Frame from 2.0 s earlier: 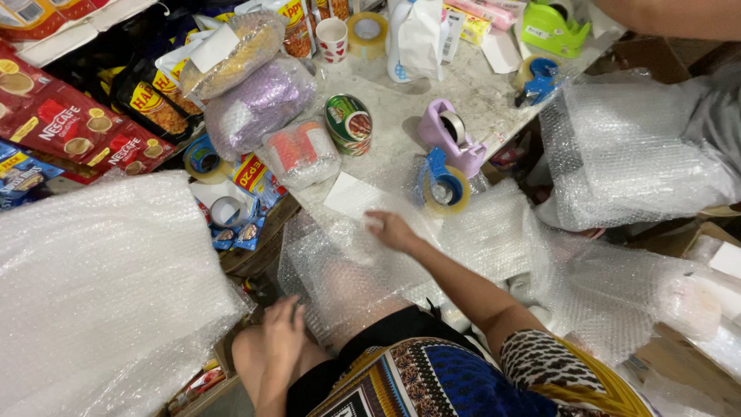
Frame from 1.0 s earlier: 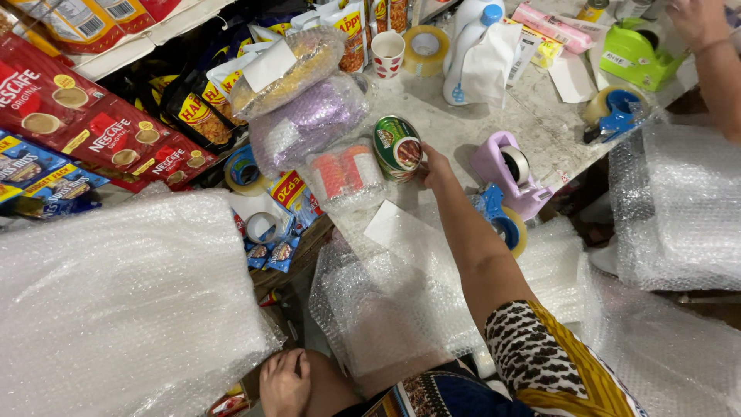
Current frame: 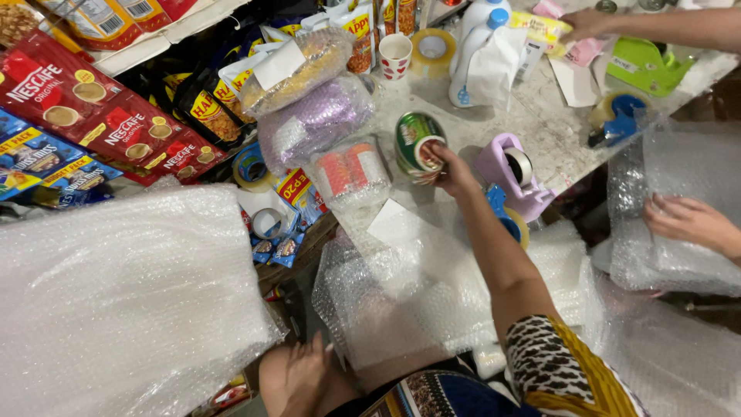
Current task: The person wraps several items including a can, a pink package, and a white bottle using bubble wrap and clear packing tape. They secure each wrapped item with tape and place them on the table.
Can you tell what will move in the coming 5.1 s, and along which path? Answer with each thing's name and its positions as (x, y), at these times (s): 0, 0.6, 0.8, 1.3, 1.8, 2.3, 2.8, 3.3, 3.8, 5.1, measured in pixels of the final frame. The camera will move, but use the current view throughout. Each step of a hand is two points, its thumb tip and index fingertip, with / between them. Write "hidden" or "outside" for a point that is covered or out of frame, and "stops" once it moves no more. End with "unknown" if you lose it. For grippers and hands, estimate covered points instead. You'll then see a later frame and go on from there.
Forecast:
green oval can: (420, 147) (475, 238) (420, 291) (381, 322) (379, 327) (385, 328) (386, 330) (391, 328) (388, 328) (380, 322)
clear bubble wrap sheet: (391, 292) (391, 292) (373, 318) (348, 338) (347, 341) (347, 329) (376, 313) (387, 307) (396, 307) (377, 308)
left hand: (329, 343)/(315, 330) (329, 355)/(315, 320) (312, 369)/(295, 322) (338, 351)/(332, 319) (349, 338)/(343, 312) (355, 342)/(344, 318) (388, 331)/(366, 300) (427, 346)/(392, 309) (429, 352)/(407, 309) (367, 314)/(368, 305)
right hand: (437, 146)/(431, 148) (502, 239)/(505, 256) (441, 286)/(425, 281) (395, 314)/(384, 317) (390, 316)/(383, 321) (395, 322)/(397, 312) (397, 330)/(410, 308) (421, 316)/(410, 315) (458, 301)/(459, 304) (370, 353)/(377, 301)

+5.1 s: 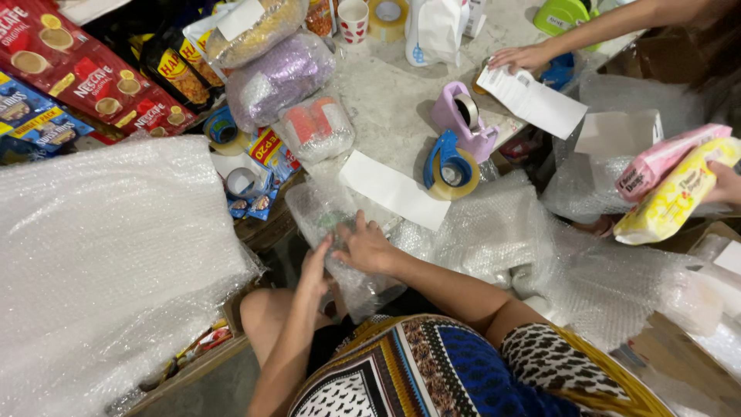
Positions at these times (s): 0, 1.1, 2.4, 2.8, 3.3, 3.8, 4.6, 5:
green oval can: (339, 237) (343, 245) (354, 244) (355, 250) (349, 242) (344, 234) (336, 234) (335, 236)
clear bubble wrap sheet: (343, 243) (341, 251) (341, 251) (338, 259) (342, 243) (335, 237) stops
blue dispenser with clear packing tape: (450, 168) (450, 168) (450, 168) (450, 168) (455, 166) (436, 155) (401, 246) (401, 270)
left hand: (330, 238)/(332, 236) (356, 289)/(333, 225) (372, 271)/(353, 232) (380, 278)/(370, 247) (360, 276)/(346, 231) (359, 267)/(343, 230) (351, 262)/(334, 236) (344, 269)/(307, 228)
right hand: (330, 261)/(336, 220) (404, 206)/(385, 181) (388, 198)/(385, 185) (345, 230)/(336, 221) (413, 174)/(427, 172) (449, 132)/(441, 137) (421, 238)/(409, 236) (403, 277)/(409, 267)

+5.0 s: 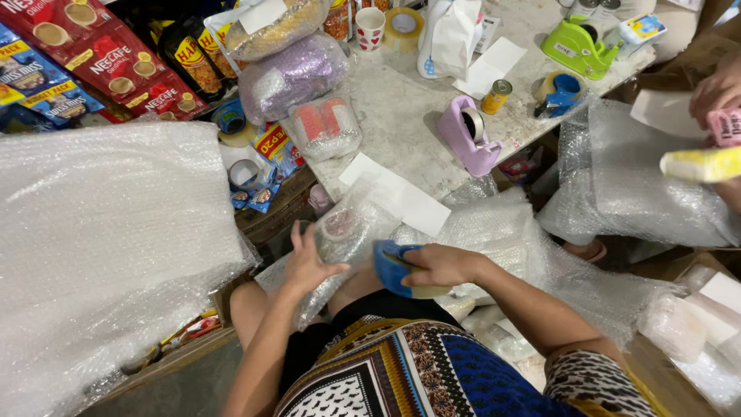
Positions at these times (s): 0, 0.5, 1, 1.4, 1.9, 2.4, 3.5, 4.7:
green oval can: (342, 235) (334, 255) (331, 239) (343, 238) (339, 247) (352, 248) (346, 250) (357, 259)
clear bubble wrap sheet: (338, 241) (319, 264) (333, 238) (342, 243) (341, 254) (352, 253) (346, 250) (357, 259)
blue dispenser with clear packing tape: (408, 271) (361, 225) (377, 260) (406, 276) (461, 176) stops
left hand: (348, 269)/(314, 226) (356, 280)/(319, 251) (345, 269)/(298, 239) (346, 267)/(319, 233) (323, 240)/(315, 241) (342, 250)/(318, 240) (344, 258)/(328, 229) (365, 274)/(354, 231)
right hand: (407, 280)/(413, 271) (378, 192)/(366, 203) (389, 247)/(383, 250) (403, 289)/(408, 275) (440, 196)/(453, 184) (371, 248)/(374, 236) (356, 240)/(361, 210) (374, 272)/(358, 219)

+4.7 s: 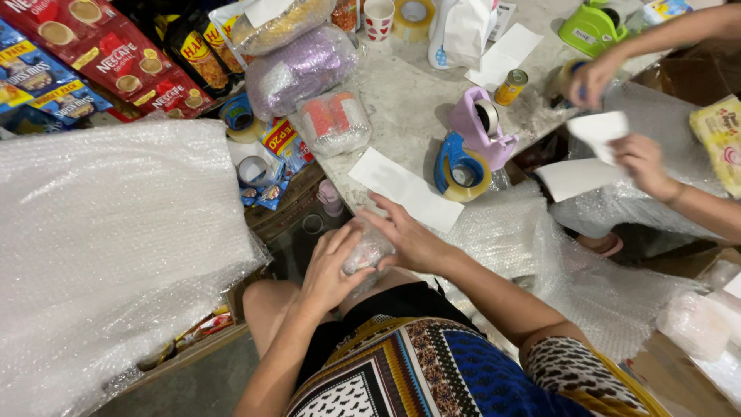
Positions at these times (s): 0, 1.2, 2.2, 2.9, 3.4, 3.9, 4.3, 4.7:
green oval can: (362, 255) (364, 242) (357, 245) (348, 231) (349, 247) (334, 245) (336, 226) (370, 253)
clear bubble wrap sheet: (362, 255) (364, 242) (357, 245) (348, 234) (348, 252) (334, 247) (353, 222) (378, 248)
blue dispenser with clear packing tape: (462, 169) (420, 166) (463, 281) (411, 283) (439, 222) (461, 174) stops
left hand: (370, 270)/(359, 227) (382, 258)/(375, 231) (358, 253)/(335, 222) (346, 240)/(318, 198) (350, 254)/(320, 214) (330, 252)/(293, 214) (321, 256)/(272, 221) (355, 309)/(319, 232)
right hand: (379, 268)/(363, 214) (462, 127)/(434, 141) (454, 269)/(458, 260) (427, 284)/(412, 280) (427, 234)/(434, 224) (407, 228)/(405, 221) (354, 288)/(350, 275) (377, 286)/(375, 233)

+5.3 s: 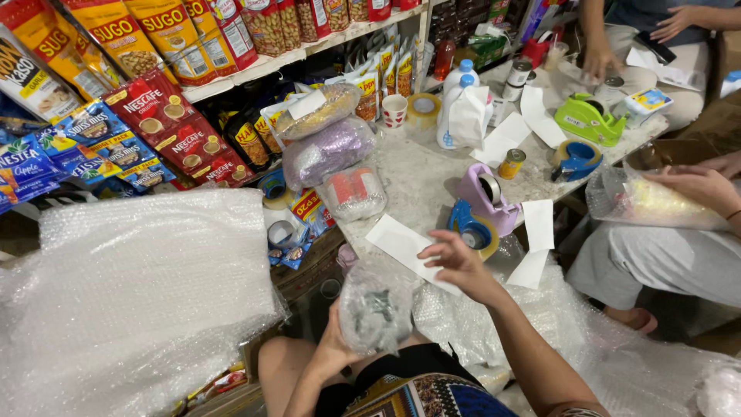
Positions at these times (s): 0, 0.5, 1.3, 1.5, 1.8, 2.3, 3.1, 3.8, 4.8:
green oval can: (375, 313) (382, 310) (372, 332) (374, 329) (379, 307) (383, 300) (385, 297) (379, 309) (390, 307)
clear bubble wrap sheet: (376, 307) (381, 302) (373, 331) (374, 327) (378, 301) (380, 290) (383, 286) (373, 295) (390, 303)
left hand: (378, 353)/(349, 292) (366, 336)/(352, 288) (328, 338)/(310, 296) (336, 333)/(320, 303) (318, 314)/(308, 278) (380, 333)/(350, 286) (381, 293)/(357, 270) (369, 303)/(358, 271) (385, 323)/(376, 280)
right hand: (432, 282)/(428, 244) (400, 341)/(402, 277) (401, 356)/(391, 295) (400, 356)/(395, 290) (402, 341)/(400, 278) (401, 337)/(404, 276) (402, 323)/(421, 298) (389, 325)/(378, 298) (395, 292)/(383, 275)

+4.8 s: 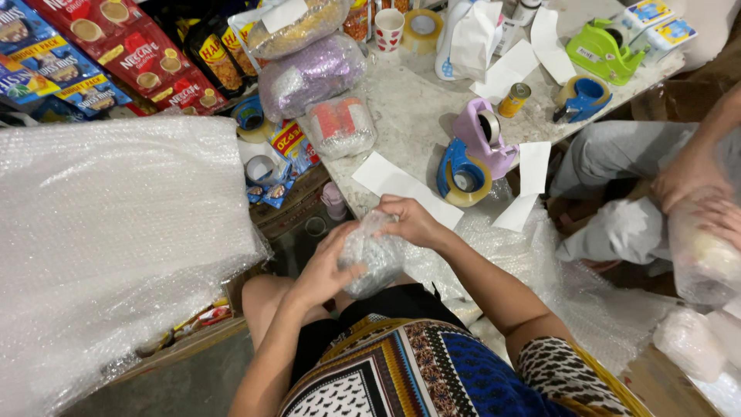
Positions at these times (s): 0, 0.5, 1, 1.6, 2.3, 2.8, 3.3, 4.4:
green oval can: (372, 257) (370, 248) (371, 249) (372, 250) (362, 248) (359, 253) (354, 235) (347, 233)
clear bubble wrap sheet: (372, 254) (370, 246) (370, 245) (372, 248) (360, 243) (359, 253) (354, 232) (347, 233)
blue dispenser with clear packing tape: (463, 175) (463, 175) (469, 167) (419, 194) (434, 299) (388, 237) (412, 275) (458, 166)
left hand: (366, 274)/(357, 228) (366, 249)/(355, 208) (364, 240)/(361, 219) (373, 254)/(372, 238) (352, 238)/(332, 216) (373, 253)/(325, 213) (339, 243)/(321, 199) (341, 232)/(309, 201)
right hand: (378, 242)/(366, 223) (375, 249)/(366, 219) (443, 183)/(461, 171) (465, 150)/(438, 164) (425, 296)/(437, 296) (410, 211)/(392, 226) (423, 274)/(414, 277) (436, 183)/(453, 176)

